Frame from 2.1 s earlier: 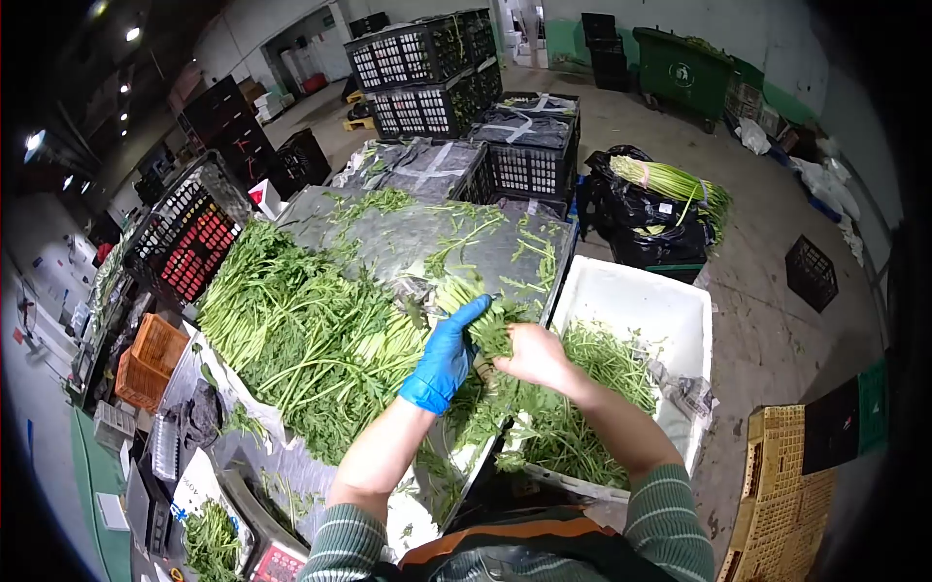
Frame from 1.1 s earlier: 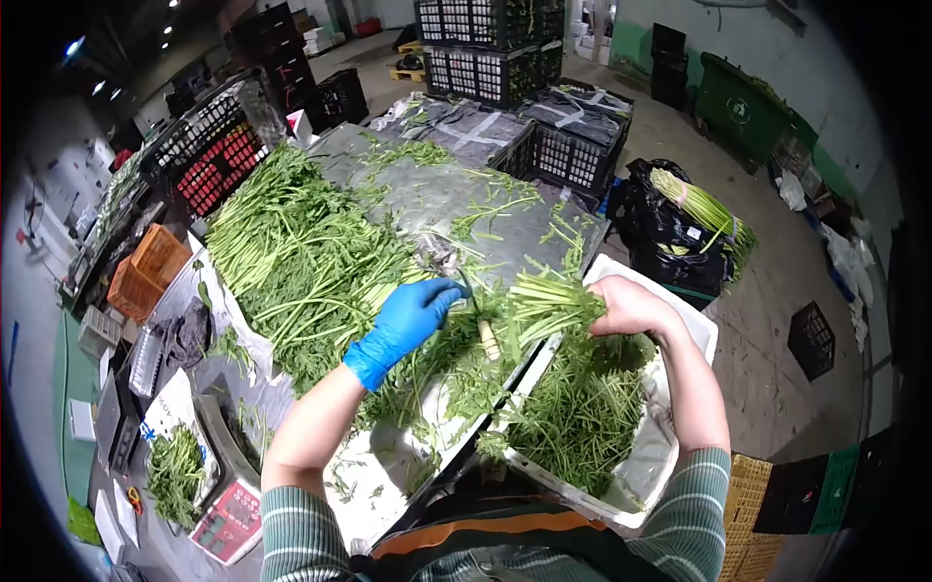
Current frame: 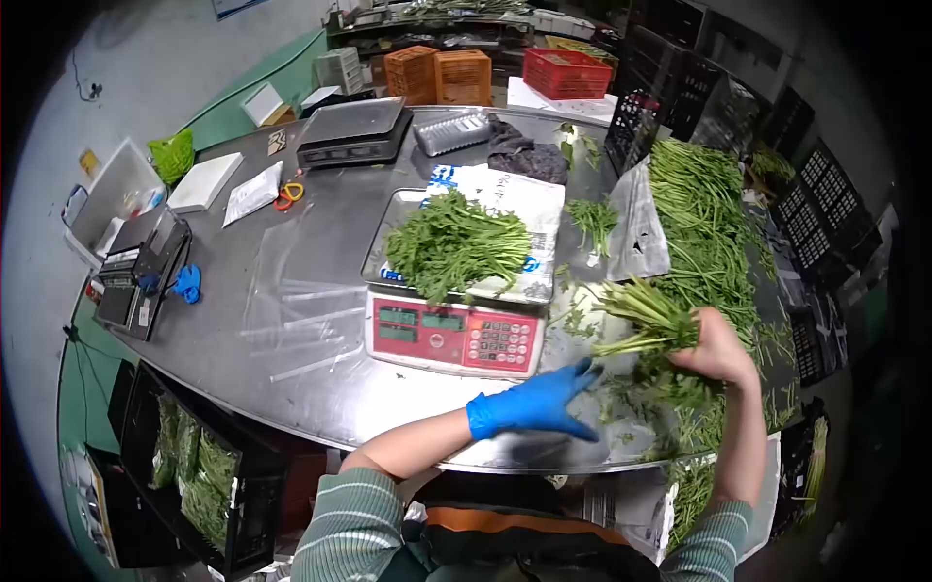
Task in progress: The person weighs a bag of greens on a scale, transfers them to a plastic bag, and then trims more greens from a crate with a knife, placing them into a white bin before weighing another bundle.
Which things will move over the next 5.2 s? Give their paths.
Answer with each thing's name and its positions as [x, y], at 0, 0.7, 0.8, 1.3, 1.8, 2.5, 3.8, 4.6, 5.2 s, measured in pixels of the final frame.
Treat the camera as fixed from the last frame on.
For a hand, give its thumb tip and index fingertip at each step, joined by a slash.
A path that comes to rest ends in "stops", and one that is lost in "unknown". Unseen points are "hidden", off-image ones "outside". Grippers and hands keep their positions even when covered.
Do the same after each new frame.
bunch of trimmed leafy greens: [666, 336] [476, 243] [479, 242] [465, 245] [490, 233] hidden hidden hidden [262, 359]
white printed sack sheet: [495, 226] [495, 226] [495, 226] [505, 221] [514, 254] [525, 253] [234, 353] [258, 346] [282, 333]
clear plastic bag: [313, 320] [313, 320] [313, 320] [313, 320] [313, 320] [313, 320] [300, 282] [256, 306] [266, 323]
left hand: [591, 431]/[599, 367] [490, 273]/[501, 209] [495, 240]/[504, 178] [481, 267]/[467, 184] [512, 237]/[512, 218] [483, 283]/[479, 246] [215, 392]/[206, 352] [243, 389]/[229, 353] [245, 374]/[244, 372]
right hand: [671, 356]/[668, 339] [595, 334]/[597, 320] [618, 318]/[616, 309] [489, 296]/[487, 284] [505, 267]/[511, 223] [500, 271]/[497, 238] [300, 296]/[304, 297] [234, 339]/[236, 334] [297, 354]/[300, 340]

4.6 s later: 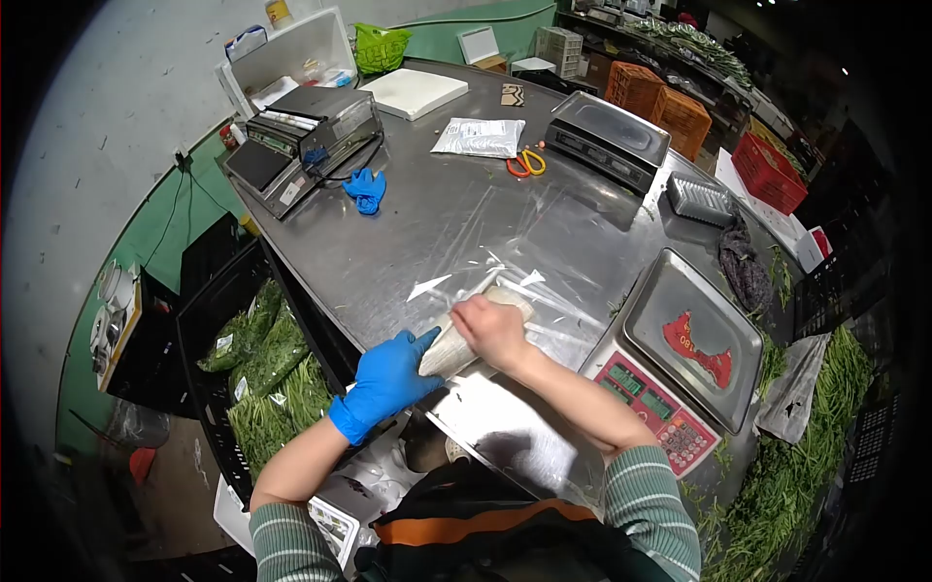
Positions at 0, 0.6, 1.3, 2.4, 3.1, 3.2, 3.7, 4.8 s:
bunch of trimmed leafy greens: hidden [459, 343] [495, 255] [484, 317] [486, 334] [485, 337] [472, 343] [255, 347]
white printed sack sheet: [469, 332] [488, 323] [528, 248] [716, 302] [695, 319] [695, 319] [695, 319] [702, 310]
clear plastic bag: [492, 288] [477, 302] [488, 264] [482, 319] [486, 340] [485, 341] [474, 347] [255, 348]
left hand: [439, 380]/[437, 329] [436, 354]/[426, 345] [431, 224]/[452, 206] [439, 383]/[471, 346] [466, 426]/[488, 416] [470, 433]/[491, 420] [425, 362]/[446, 369] [239, 380]/[253, 377]
right hand: [454, 317]/[458, 312] [507, 361]/[509, 342] [573, 234]/[553, 248] [734, 375]/[734, 360] [559, 460]/[556, 460] [615, 492]/[601, 489] [521, 372]/[526, 379] [636, 323]/[653, 298]

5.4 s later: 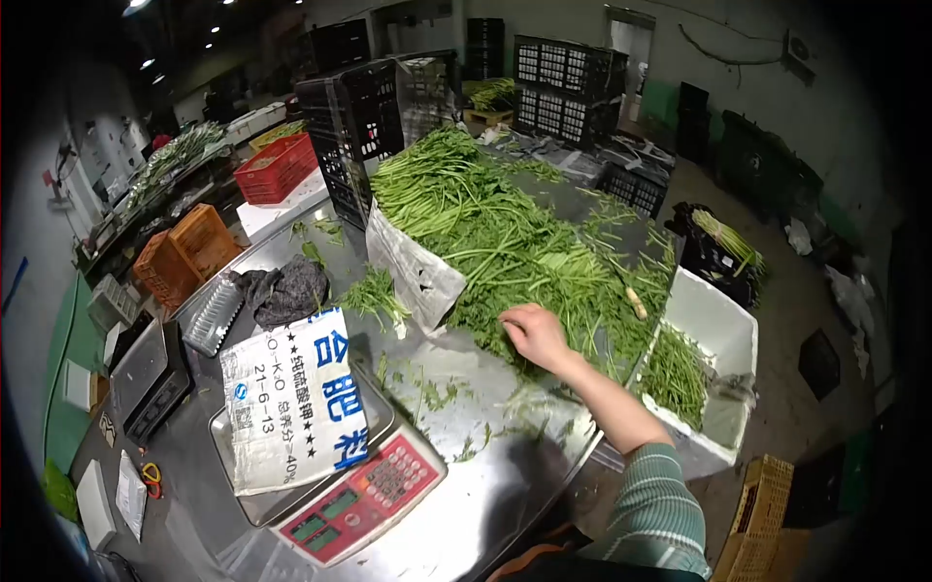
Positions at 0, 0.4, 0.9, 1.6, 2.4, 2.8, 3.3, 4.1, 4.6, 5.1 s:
curved knife with wooden handle: [629, 291] [629, 291] [629, 291] [629, 291] [629, 291] [629, 291] [629, 291] [629, 291] [666, 294] [702, 296]
large bunch of leafy greens: hidden [420, 163] [420, 163] [419, 162] [443, 152] [460, 167] [475, 185] [600, 316] [593, 298] [636, 281]

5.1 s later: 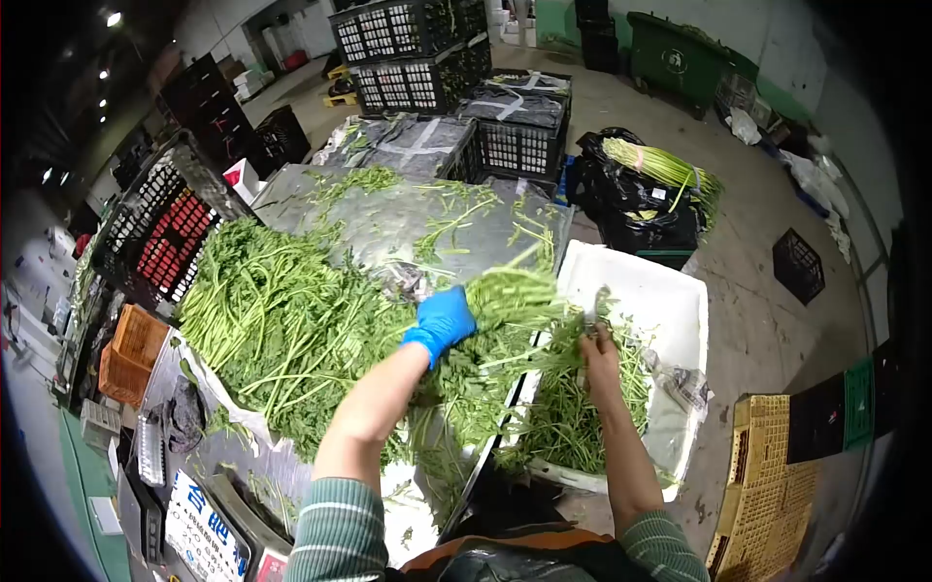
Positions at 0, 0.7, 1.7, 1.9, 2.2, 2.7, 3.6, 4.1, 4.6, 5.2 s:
curved knife with wooden handle: [591, 323] [505, 348] [525, 354] [514, 363] [583, 355] [615, 333] [548, 392] hidden hidden [435, 351]
large bunch of leafy greens: [488, 320] [483, 338] [363, 364] [373, 410] [372, 433] [454, 459] [525, 511] [455, 445] [464, 426] [544, 459]
left hand: [463, 312]/[452, 298] [469, 339]/[461, 325] [358, 323]/[350, 299] [371, 382]/[367, 356] [350, 425]/[352, 400] [453, 453]/[454, 421] [519, 468]/[547, 460] [411, 388]/[447, 377] [439, 360]/[464, 352] [523, 384]/[548, 370]
right hand: [580, 339]/[582, 328] [510, 353]/[510, 361] [512, 376]/[528, 356] [508, 385]/[521, 366] [575, 367]/[583, 361] [596, 348]/[606, 346] [554, 415]/[552, 398] [502, 373]/[504, 329] [623, 366]/[643, 343] [555, 358]/[558, 348]

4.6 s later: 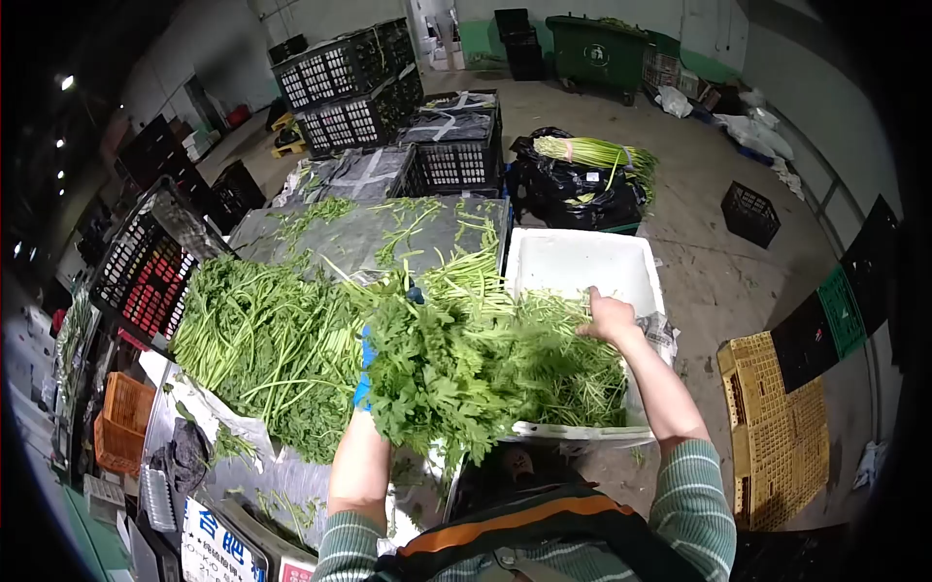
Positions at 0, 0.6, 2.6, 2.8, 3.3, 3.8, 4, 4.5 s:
large bunch of leafy greens: [437, 367] [511, 376] [621, 370] [632, 381] [567, 312] [567, 287] [567, 290] [567, 303]
left hand: [405, 311]/[424, 303] [474, 312]/[496, 303] [513, 347]/[506, 305] [504, 343]/[497, 313] [510, 301]/[509, 286] [485, 313]/[485, 302] [507, 301]/[494, 274] [515, 289]/[512, 267]
right hand: [570, 304]/[583, 282] [492, 280]/[494, 275] [605, 361]/[606, 345] [613, 402]/[612, 381] [582, 310]/[577, 286] [581, 287]/[582, 253] [574, 297]/[577, 259] [585, 291]/[585, 270]

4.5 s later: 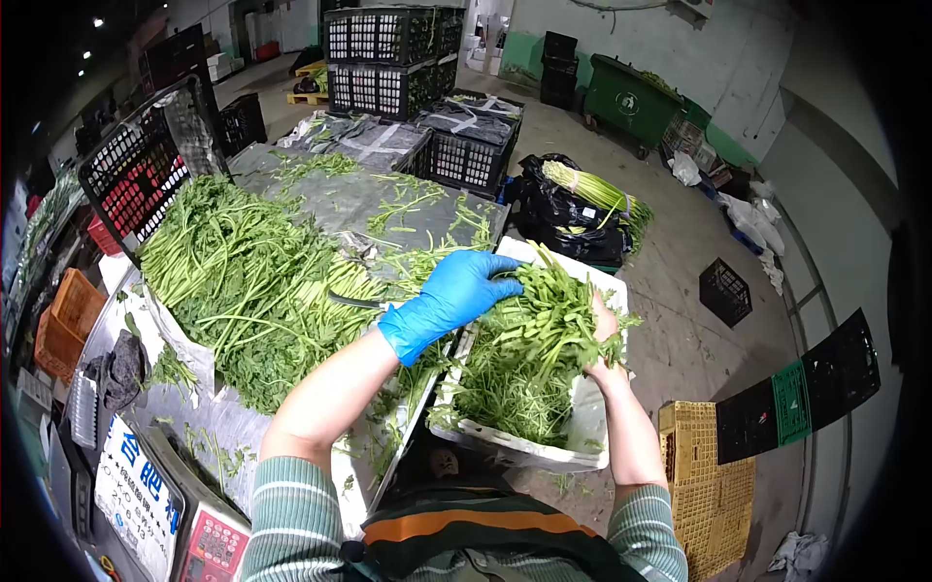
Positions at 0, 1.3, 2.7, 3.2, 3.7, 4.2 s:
large bunch of leafy greens: [556, 311] [544, 325] [481, 276] [295, 335] [87, 523] [79, 477]
left hand: [516, 282]/[517, 263] [480, 277]/[485, 260] [441, 322]/[439, 314] [340, 318]/[323, 287] [123, 497]/[96, 470] [136, 469]/[121, 447]
right hand: [573, 306]/[577, 287] [562, 324]/[560, 292] [523, 296]/[526, 270] [351, 382]/[340, 320] [219, 453]/[207, 442] [216, 277]/[204, 270]

